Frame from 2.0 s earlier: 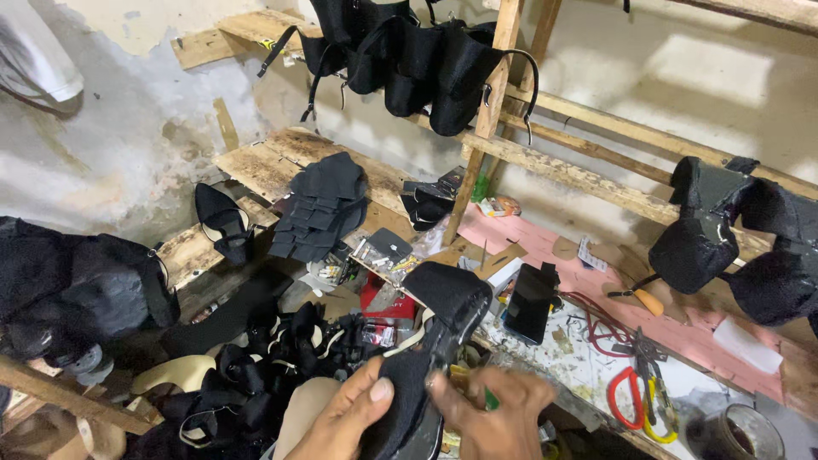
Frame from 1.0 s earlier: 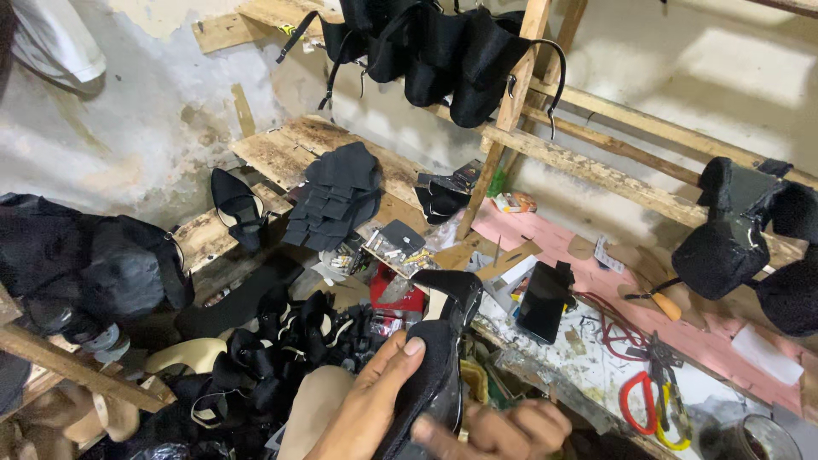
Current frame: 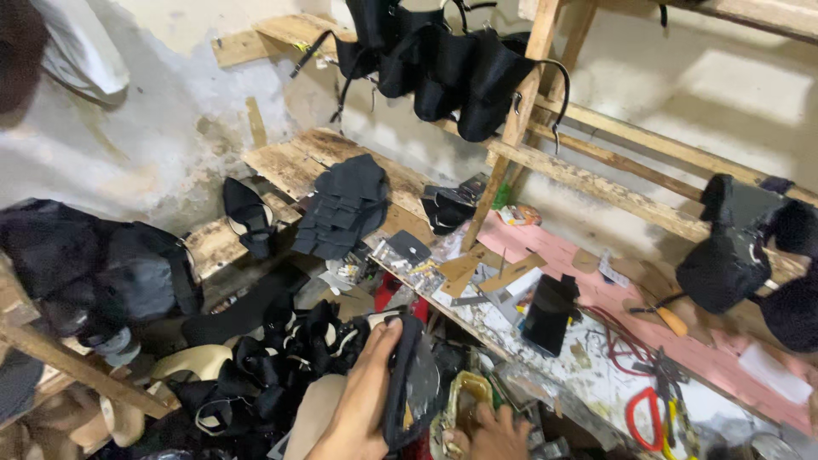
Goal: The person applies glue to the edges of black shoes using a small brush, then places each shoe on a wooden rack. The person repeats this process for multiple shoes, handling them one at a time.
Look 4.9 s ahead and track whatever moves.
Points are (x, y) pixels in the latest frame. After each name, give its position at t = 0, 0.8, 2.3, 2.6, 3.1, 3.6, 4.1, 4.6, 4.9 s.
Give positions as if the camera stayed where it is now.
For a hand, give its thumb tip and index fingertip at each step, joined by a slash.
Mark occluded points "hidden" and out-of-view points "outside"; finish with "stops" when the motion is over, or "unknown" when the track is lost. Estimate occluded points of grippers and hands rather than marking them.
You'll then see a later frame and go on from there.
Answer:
black pointed-toe shoe with ankle strap: (412, 381) (437, 374) (455, 340) (438, 342) (404, 337) (432, 352) (444, 377) (440, 404) (445, 408)
left hand: (390, 324)/(400, 326) (437, 331)/(453, 341) (437, 335)/(442, 302) (433, 351)/(433, 323) (387, 343)/(392, 320) (409, 368)/(424, 329) (413, 386)/(437, 353) (422, 402)/(439, 371) (433, 412)/(445, 381)
right hand: (447, 439)/(478, 431) (487, 399)/(465, 363) (459, 369)/(548, 327) (457, 364)/(530, 302) (446, 434)/(467, 394) (485, 394)/(470, 399) (471, 397)/(470, 361) (474, 376)/(508, 366) (481, 388)/(466, 383)

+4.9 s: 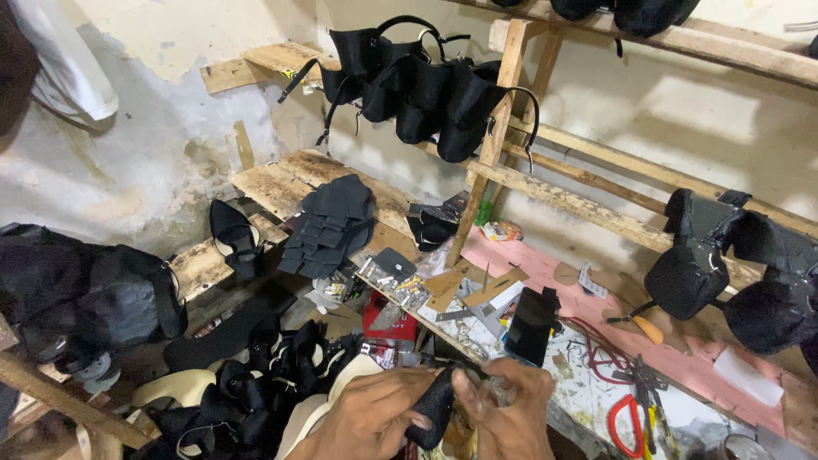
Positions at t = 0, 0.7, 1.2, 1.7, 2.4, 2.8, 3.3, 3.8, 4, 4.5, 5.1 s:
black pointed-toe shoe with ankle strap: (432, 409) (428, 420) (417, 419) (387, 411) (416, 400) (433, 415) (431, 425) (423, 431) (419, 427) (407, 407) (399, 379)
left hand: (420, 414)/(431, 383) (420, 408)/(415, 420) (402, 400)/(417, 413) (381, 377)/(401, 381) (414, 361)/(415, 386) (433, 371)/(429, 403) (434, 376)/(450, 409) (436, 356)/(452, 389) (436, 347)/(453, 380) (422, 318)/(439, 351) (400, 296)/(407, 333)
right hand: (467, 391)/(452, 385) (497, 384)/(464, 369) (484, 408)/(447, 383) (468, 417)/(458, 376) (459, 452)/(475, 444) (486, 414)/(486, 384) (468, 425)/(450, 406) (491, 419)/(442, 403) (484, 428)/(444, 411) (429, 454)/(412, 432) (433, 415)/(405, 404)

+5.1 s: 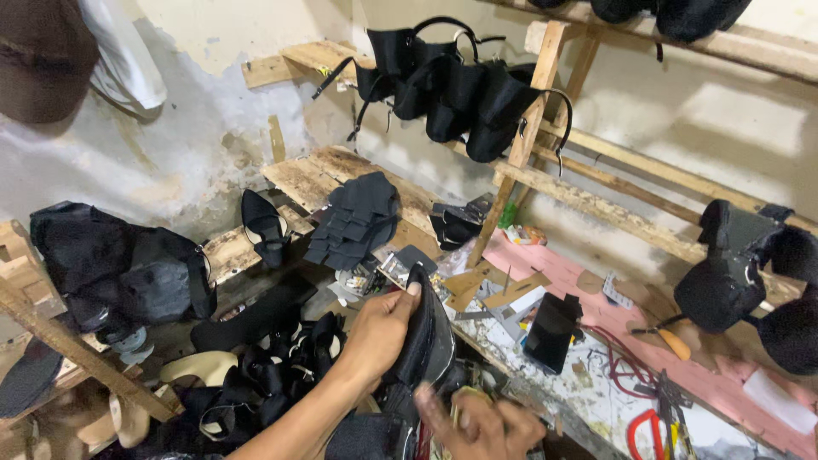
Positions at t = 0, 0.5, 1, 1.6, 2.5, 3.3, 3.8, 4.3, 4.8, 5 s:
black pointed-toe shoe with ankle strap: (412, 364) (413, 387) (408, 391) (403, 392) (399, 388) (403, 394) (393, 379) (388, 366) (419, 365) (442, 386)
left hand: (417, 286)/(422, 322) (427, 314)/(443, 347) (424, 320)/(441, 348) (413, 318)/(432, 345) (391, 313)/(402, 348) (403, 324)/(416, 363) (383, 316)/(408, 338) (370, 327)/(389, 318) (397, 327)/(423, 334) (432, 340)/(453, 353)
right hand: (442, 400)/(416, 387) (463, 406)/(440, 376) (453, 413)/(418, 394) (450, 407)/(421, 378) (422, 430)/(403, 401) (423, 446)/(406, 418) (400, 417)/(391, 410) (457, 439)/(469, 407) (495, 402)/(488, 373) (501, 406)/(470, 359)

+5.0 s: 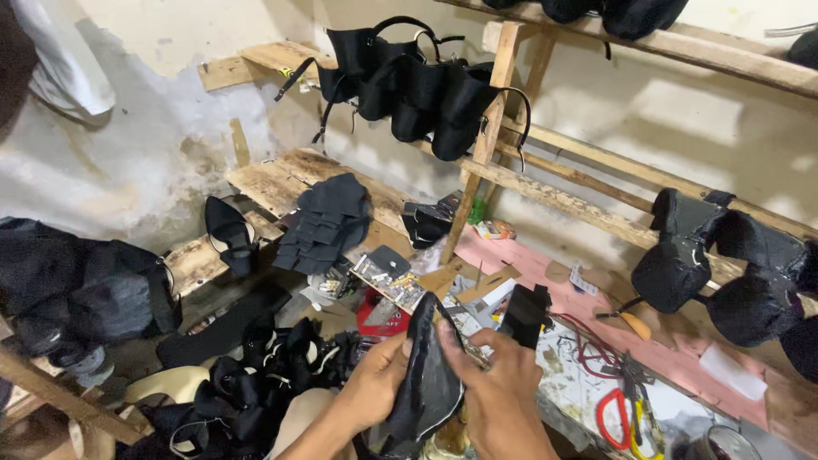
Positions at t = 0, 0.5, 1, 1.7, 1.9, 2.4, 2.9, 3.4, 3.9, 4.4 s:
black pointed-toe shoe with ankle strap: (422, 383) (400, 368) (393, 358) (582, 237) (596, 217) (605, 215) stops
black pointed-toe shoe with ankle strap: (138, 282) (138, 282) (138, 282) (138, 282) (138, 282) (138, 282) (138, 282) (147, 172) (127, 98) (402, 270)
left hand: (407, 338)/(428, 349) (385, 316)/(410, 321) (371, 284)/(395, 294) (468, 233)/(469, 206) (446, 298)/(454, 275) (328, 302)/(337, 301) (291, 236)/(292, 234) (202, 260)/(191, 256) (223, 219)/(221, 212) (397, 337)/(404, 307)
right hand: (477, 397)/(445, 354) (466, 396)/(412, 358) (421, 433)/(406, 393) (547, 289)/(666, 287) (557, 234)/(638, 192) (477, 284)/(499, 253) (469, 233)/(483, 214) (466, 202)/(479, 189) (435, 197)/(450, 184) (433, 259)/(447, 243)

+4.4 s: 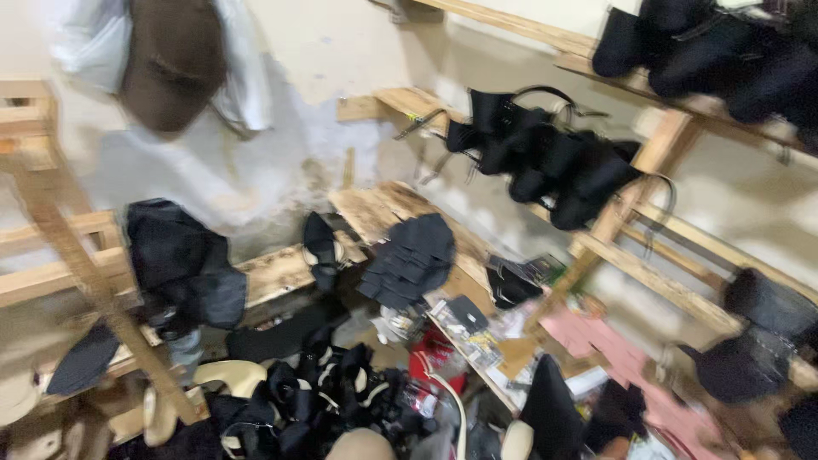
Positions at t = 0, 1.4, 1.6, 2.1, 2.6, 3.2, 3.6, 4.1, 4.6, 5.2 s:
black pointed-toe shoe with ankle strap: (552, 411) outside outside outside outside outside outside outside outside outside
left hand: outside/(513, 426) outside outside outside outside outside/(495, 422) (457, 417)/(478, 413) (477, 446)/(496, 449) (488, 449)/outside (452, 435)/(463, 444)
right hand: (549, 369)/(564, 349) outside outside outside outside outside outside outside outside outside

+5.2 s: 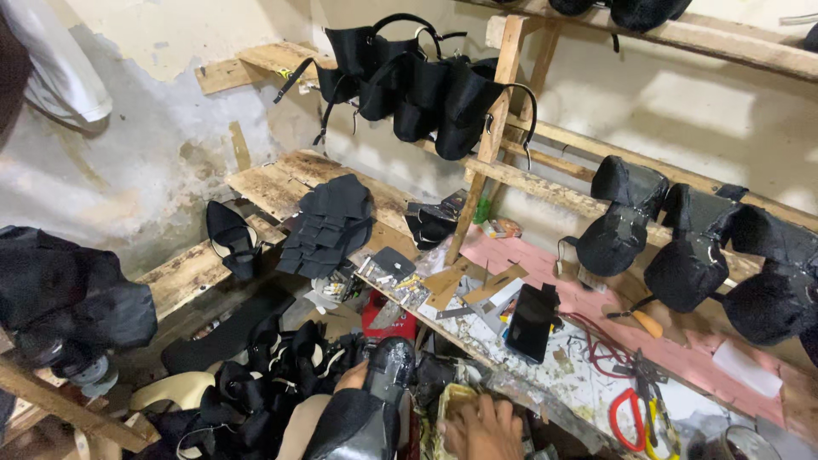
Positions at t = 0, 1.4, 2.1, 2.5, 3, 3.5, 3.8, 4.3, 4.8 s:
black pointed-toe shoe with ankle strap: (371, 409) (407, 395) (395, 415) (401, 401) (419, 360) (381, 376) (391, 373) (417, 369) (429, 376)
left hand: (385, 352)/(398, 357) (401, 344)/(406, 354) (408, 364)/(418, 388) (390, 340)/(408, 355) (402, 372)/(402, 356) (341, 358)/(388, 361) (358, 359)/(396, 368) (384, 377)/(408, 362) (396, 404)/(412, 377)
right hand: (439, 432)/(456, 409) (450, 421)/(424, 401) (427, 426)/(428, 385) (420, 433)/(424, 417) (419, 427)/(479, 346) (433, 444)/(458, 426) (436, 444)/(468, 445) (497, 415)/(481, 368) (477, 413)/(451, 369)

